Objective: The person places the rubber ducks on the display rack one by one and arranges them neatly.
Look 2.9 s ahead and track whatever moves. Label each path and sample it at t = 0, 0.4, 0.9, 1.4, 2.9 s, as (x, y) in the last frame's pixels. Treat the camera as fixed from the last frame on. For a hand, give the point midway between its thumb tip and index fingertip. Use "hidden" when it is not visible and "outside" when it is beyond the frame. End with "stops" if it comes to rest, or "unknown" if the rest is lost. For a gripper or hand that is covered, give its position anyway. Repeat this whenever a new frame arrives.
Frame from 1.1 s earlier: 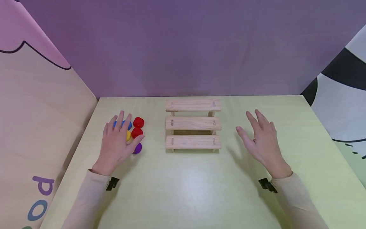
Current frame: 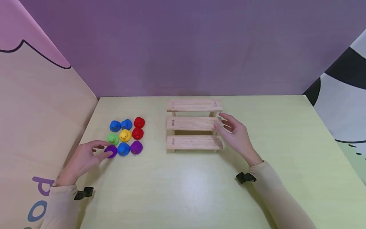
purple rubber duck: (111, 151) (111, 151) (111, 151) (110, 151) (121, 135)
left hand: (122, 148) (123, 152) (122, 151) (121, 150) (132, 133)

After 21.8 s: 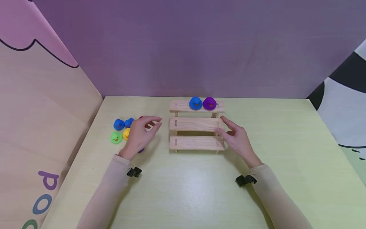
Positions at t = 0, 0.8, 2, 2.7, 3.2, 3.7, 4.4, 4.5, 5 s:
purple rubber duck: (141, 149) (141, 149) (139, 147) (141, 145) (142, 141) (147, 135) (153, 125) (154, 123) (160, 120)
left hand: (169, 122) (152, 138) (148, 146) (149, 144) (151, 141) (155, 134) (161, 124) (162, 123) (168, 119)

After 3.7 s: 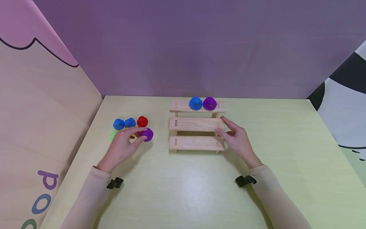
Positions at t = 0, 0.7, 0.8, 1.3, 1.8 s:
purple rubber duck: (147, 135) (153, 124) (154, 123) (160, 120) (165, 113)
left hand: (155, 134) (161, 124) (161, 122) (168, 119) (173, 113)

